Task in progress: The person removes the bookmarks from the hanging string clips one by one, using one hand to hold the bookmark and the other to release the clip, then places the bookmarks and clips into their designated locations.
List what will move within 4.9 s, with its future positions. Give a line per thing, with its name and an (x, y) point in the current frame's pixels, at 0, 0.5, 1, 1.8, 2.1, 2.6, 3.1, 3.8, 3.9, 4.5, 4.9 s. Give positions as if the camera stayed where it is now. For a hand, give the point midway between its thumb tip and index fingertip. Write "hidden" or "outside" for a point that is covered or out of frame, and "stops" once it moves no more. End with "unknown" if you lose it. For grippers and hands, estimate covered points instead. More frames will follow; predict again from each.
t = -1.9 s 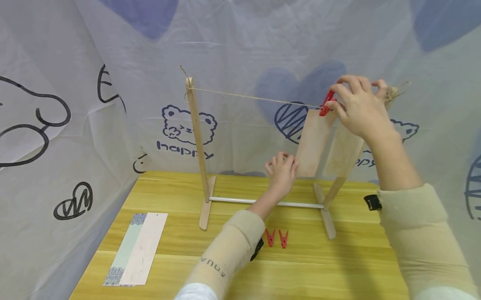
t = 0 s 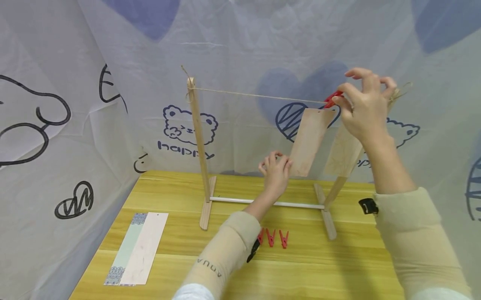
pale pink bookmark: (307, 142) (303, 143) (299, 143) (288, 145) (285, 147) (280, 151) (276, 156) (267, 164) (266, 166) (256, 171) (249, 174)
red clothespin: (333, 99) (335, 99) (339, 100) (343, 107) (343, 111) (343, 120) (343, 130) (340, 147) (339, 148) (335, 165) (331, 173)
left hand: (287, 161) (284, 161) (280, 161) (270, 164) (267, 166) (262, 170) (260, 175) (251, 182) (250, 182) (240, 188) (234, 191)
right hand: (329, 95) (332, 95) (337, 97) (339, 106) (342, 111) (340, 120) (338, 129) (334, 146) (333, 148) (326, 163) (321, 172)

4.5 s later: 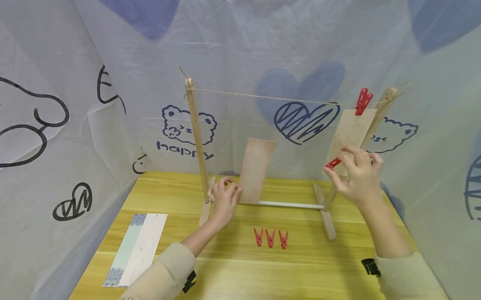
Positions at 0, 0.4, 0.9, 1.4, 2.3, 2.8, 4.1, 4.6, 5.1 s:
pale pink bookmark: (256, 171) (248, 174) (242, 179) (234, 185) (214, 193) (206, 199) (181, 218) (172, 224) (166, 230)
red clothespin: (333, 164) (329, 172) (325, 183) (321, 193) (313, 206) (311, 212) (307, 224) (305, 227) (305, 231)
left hand: (240, 188) (233, 191) (228, 196) (223, 201) (205, 209) (198, 215) (171, 231) (162, 236) (154, 241)
right hand: (324, 162) (320, 171) (315, 181) (311, 191) (304, 204) (300, 209) (297, 221) (295, 225) (295, 228)

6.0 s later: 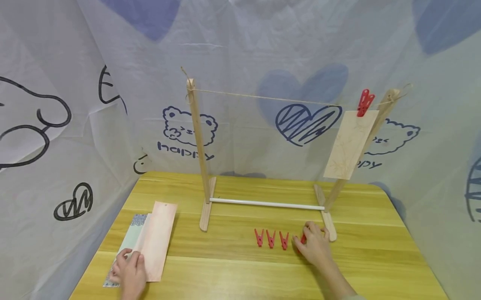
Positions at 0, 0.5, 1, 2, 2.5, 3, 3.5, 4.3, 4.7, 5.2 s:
left hand: (146, 250) (143, 254) (141, 254) (139, 255) (141, 256) (141, 257) (141, 257) (140, 255) (148, 246) (166, 229)
right hand: (294, 232) (292, 234) (293, 231) (292, 234) (292, 232) (292, 232) (292, 231) (293, 234) (297, 230) (300, 218)

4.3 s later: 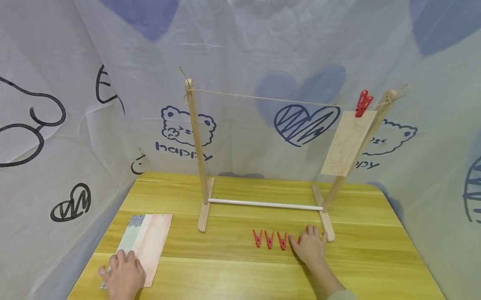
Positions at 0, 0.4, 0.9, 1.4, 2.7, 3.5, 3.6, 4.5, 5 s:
left hand: (138, 256) (146, 246) (164, 230) (185, 217) (241, 182) (271, 169) (273, 167) (298, 160) (307, 159)
right hand: (291, 234) (295, 230) (299, 218) (306, 206) (333, 168) (350, 142) (353, 138) (364, 114) (365, 102)

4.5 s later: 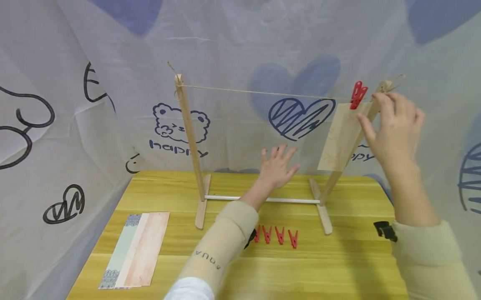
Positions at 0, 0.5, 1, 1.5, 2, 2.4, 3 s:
left hand: (294, 155) (302, 154) (311, 156) (319, 155) (319, 156) (317, 156) (309, 156)
right hand: (359, 107) (360, 94) (357, 88) (351, 84) (349, 84) (351, 86) (353, 88)

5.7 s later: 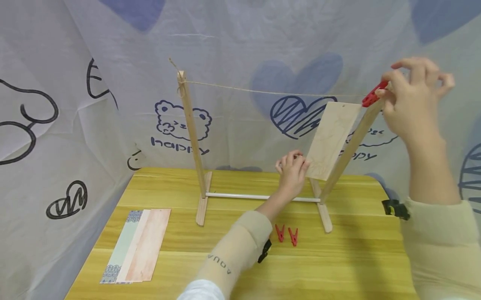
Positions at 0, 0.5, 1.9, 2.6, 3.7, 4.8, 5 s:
beige bookmark: (331, 142) (323, 145) (291, 157) (275, 163) (244, 174) (217, 189) (212, 193)
red clothespin: (374, 94) (371, 106) (359, 130) (351, 143) (342, 167) (332, 189) (329, 194)
left hand: (303, 163) (295, 166) (268, 177) (256, 183) (229, 192) (207, 207) (202, 211)
right hand: (380, 88) (371, 102) (355, 128) (347, 142) (338, 164) (324, 187) (321, 192)

